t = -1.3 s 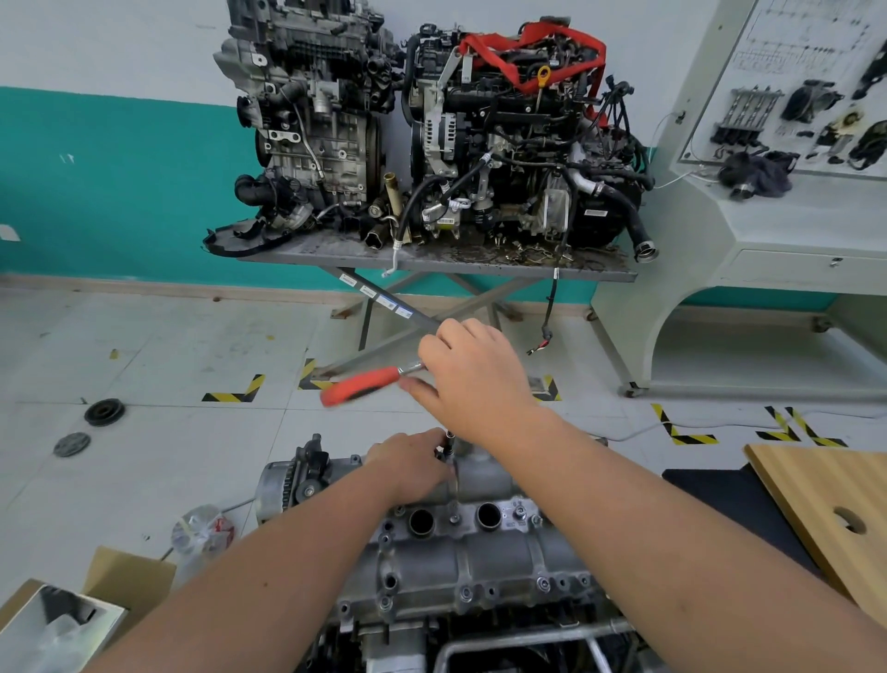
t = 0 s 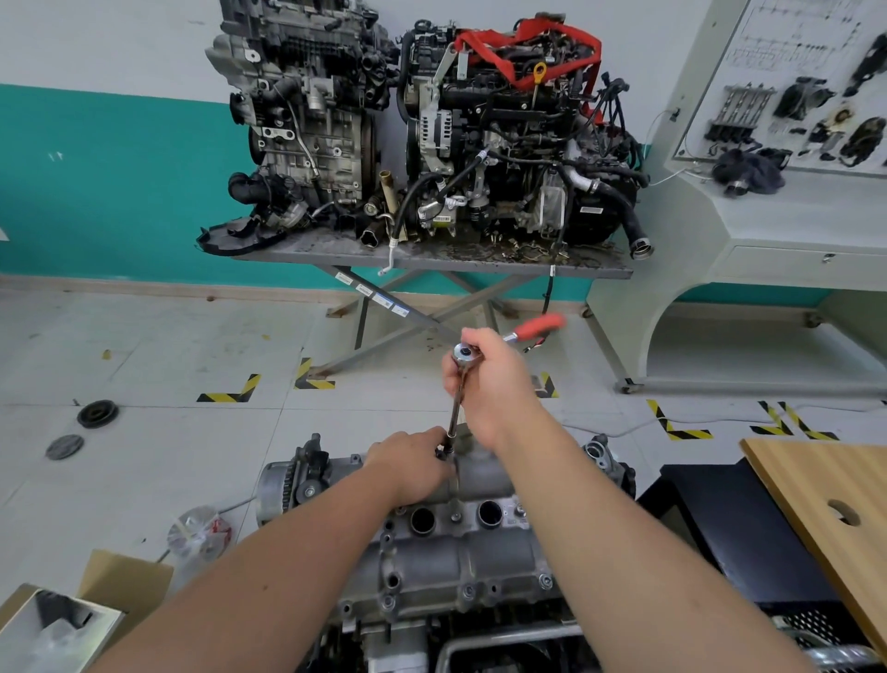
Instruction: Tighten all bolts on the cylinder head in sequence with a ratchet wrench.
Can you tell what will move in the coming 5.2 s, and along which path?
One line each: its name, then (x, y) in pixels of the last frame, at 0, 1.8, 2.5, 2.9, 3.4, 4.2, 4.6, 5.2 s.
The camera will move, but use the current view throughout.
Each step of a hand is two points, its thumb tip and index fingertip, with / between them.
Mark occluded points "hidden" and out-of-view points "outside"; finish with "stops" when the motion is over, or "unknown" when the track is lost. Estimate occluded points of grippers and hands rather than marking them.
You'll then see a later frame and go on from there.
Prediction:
red-handled ratchet wrench with extension: (507, 340) (397, 376) (530, 365) (464, 415) (427, 333) (480, 406) (413, 379) (507, 333)
right hand: (458, 335)/(458, 351) (414, 367)/(424, 343) (501, 330)/(483, 330) (437, 365)/(428, 347) (432, 333)/(453, 349) (441, 360)/(430, 330) (426, 369)/(442, 357) (468, 332)/(457, 339)

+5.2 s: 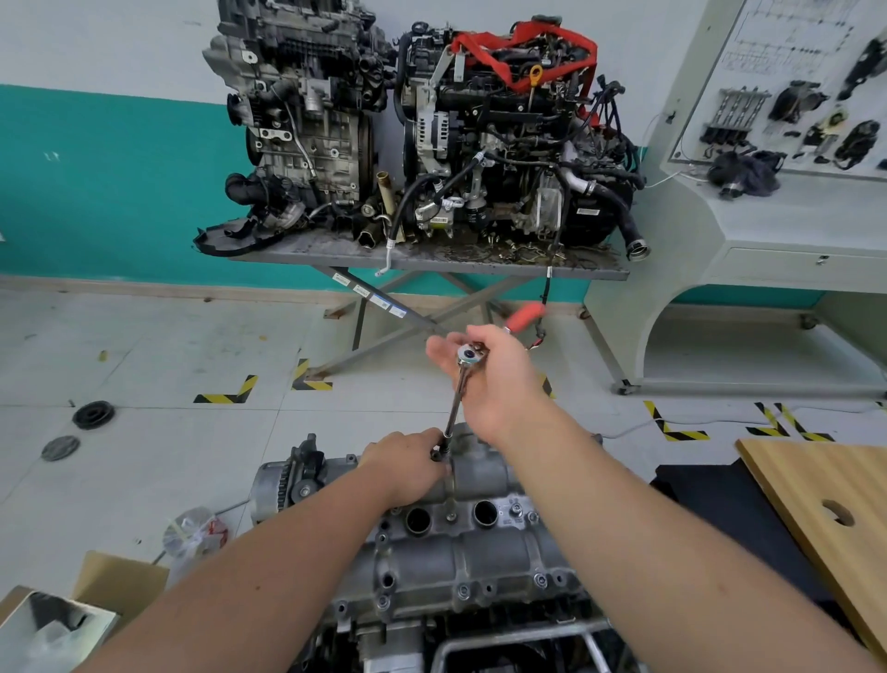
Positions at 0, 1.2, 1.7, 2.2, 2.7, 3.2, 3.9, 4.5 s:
red-handled ratchet wrench with extension: (502, 333) (428, 324) (514, 358) (432, 407) (406, 344) (521, 371) (395, 361) (456, 323)
right hand: (462, 332)/(452, 339) (422, 347)/(428, 362) (465, 332)/(455, 309) (437, 364)/(421, 351) (411, 339)/(431, 342) (478, 334)/(472, 341) (408, 364)/(429, 342) (449, 329)/(442, 338)

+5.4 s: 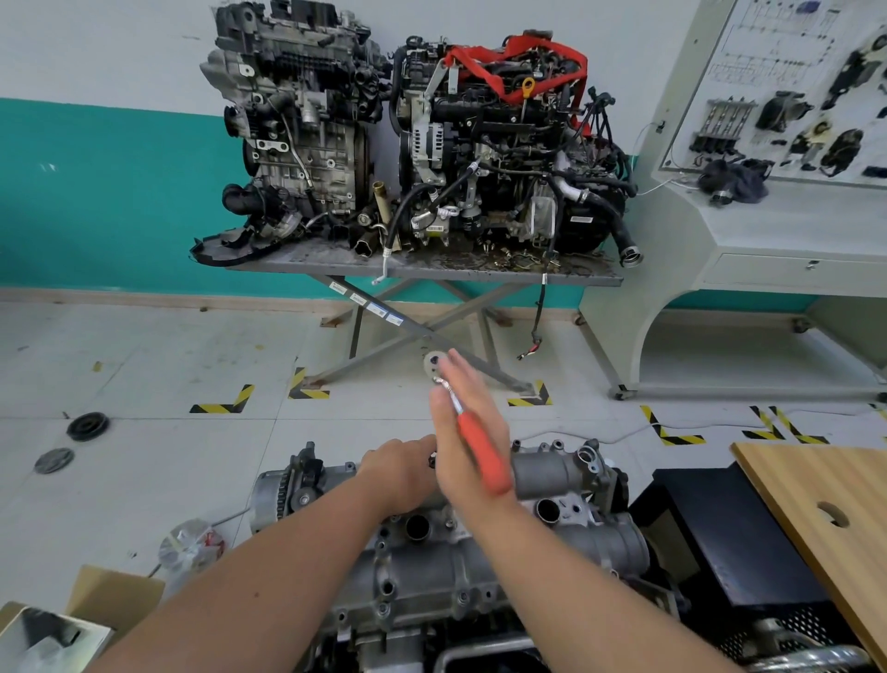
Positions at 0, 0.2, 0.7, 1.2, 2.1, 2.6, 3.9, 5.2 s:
red-handled ratchet wrench with extension: (463, 413) (436, 419) (396, 352) (500, 375) (387, 410) (474, 335) (404, 357) (440, 420)
left hand: (439, 478)/(430, 477) (437, 475)/(430, 455) (438, 470)/(428, 463) (444, 470)/(430, 464) (437, 466)/(431, 456) (443, 469)/(429, 464) stops
right hand: (431, 390)/(424, 360) (430, 395)/(419, 381) (411, 362)/(431, 375) (447, 351)/(425, 337) (390, 400)/(411, 368) (446, 348)/(428, 348) (414, 355)/(431, 368) (425, 378)/(443, 364)

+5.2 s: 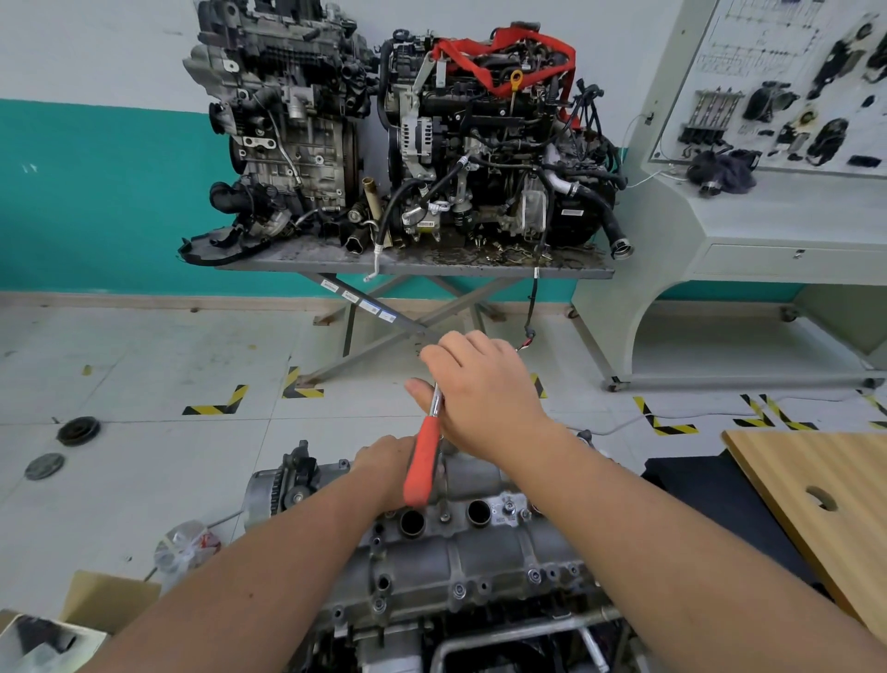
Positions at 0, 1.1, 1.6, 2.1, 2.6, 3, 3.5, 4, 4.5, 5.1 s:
red-handled ratchet wrench with extension: (432, 415) (450, 328) (497, 350) (491, 343) (457, 403) (386, 365) (499, 347) (477, 408) (397, 366) (495, 343)
right hand: (416, 373)/(435, 359) (421, 331)/(424, 345) (454, 346)/(451, 351) (442, 343)/(438, 327) (426, 367)/(413, 348) (392, 354)/(420, 356) (440, 337)/(444, 337) (435, 366)/(433, 326) (398, 364)/(429, 343) (445, 337)/(447, 341)

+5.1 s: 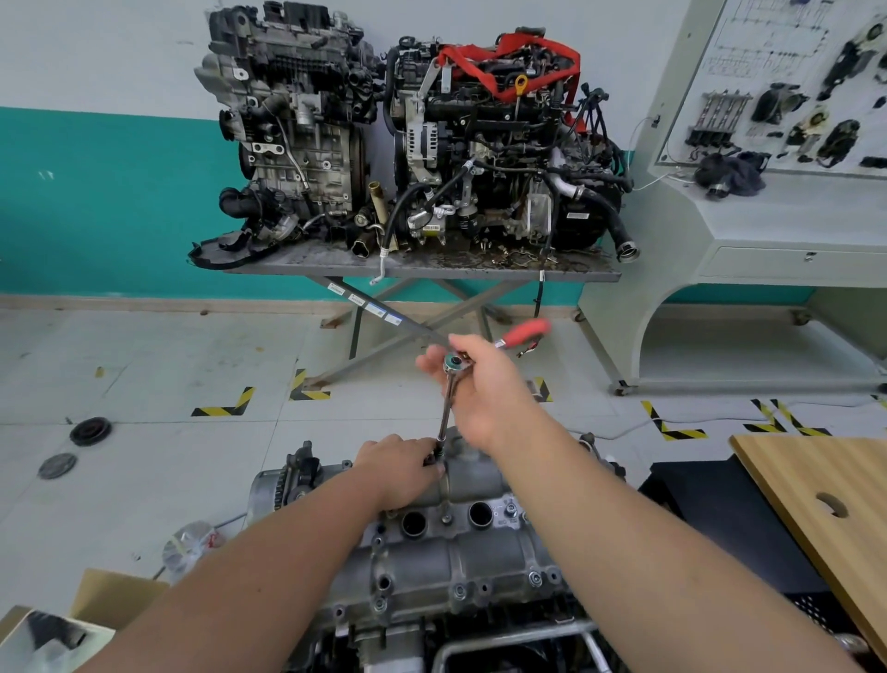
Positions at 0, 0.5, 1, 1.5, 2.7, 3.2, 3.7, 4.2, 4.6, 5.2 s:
red-handled ratchet wrench with extension: (495, 346) (422, 423) (419, 330) (472, 393) (488, 404) (395, 356) (504, 361) (417, 389) (387, 361) (501, 365)
right hand: (446, 339)/(447, 343) (428, 382)/(404, 362) (426, 337)/(433, 357) (425, 356)/(407, 338) (453, 359)/(445, 330) (394, 353)/(426, 343) (454, 331)/(451, 329) (428, 366)/(418, 354) (389, 355)/(412, 340) (456, 328)/(452, 328)

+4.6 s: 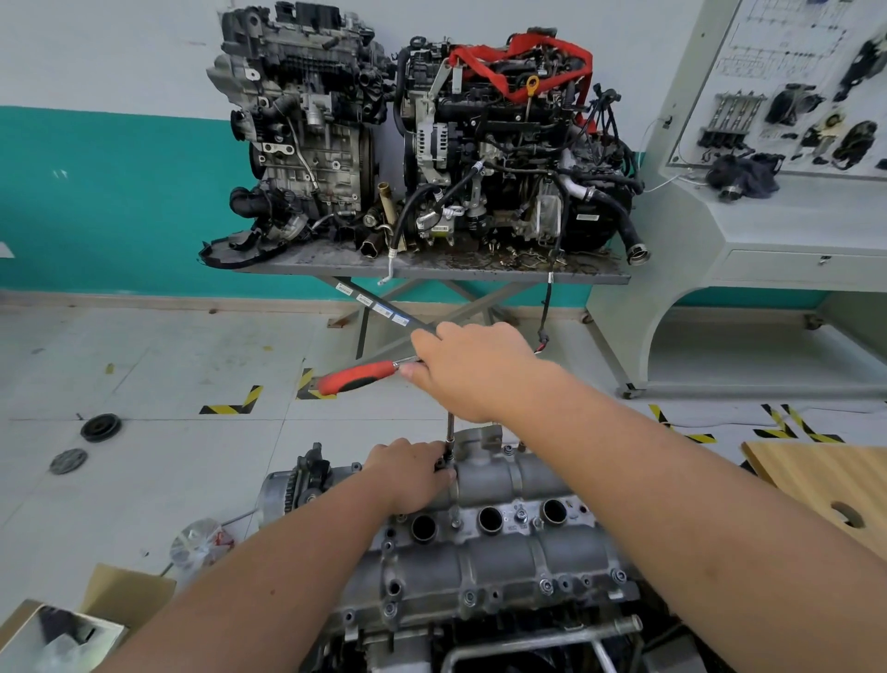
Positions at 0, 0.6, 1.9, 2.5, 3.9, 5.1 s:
red-handled ratchet wrench with extension: (399, 365) (514, 370) (501, 374) (400, 366) (396, 375) (420, 394)
right hand: (401, 359)/(424, 343) (469, 332)/(465, 332) (458, 336)/(443, 326) (400, 356)/(426, 344) (397, 373)/(418, 338) (444, 377)/(434, 358)

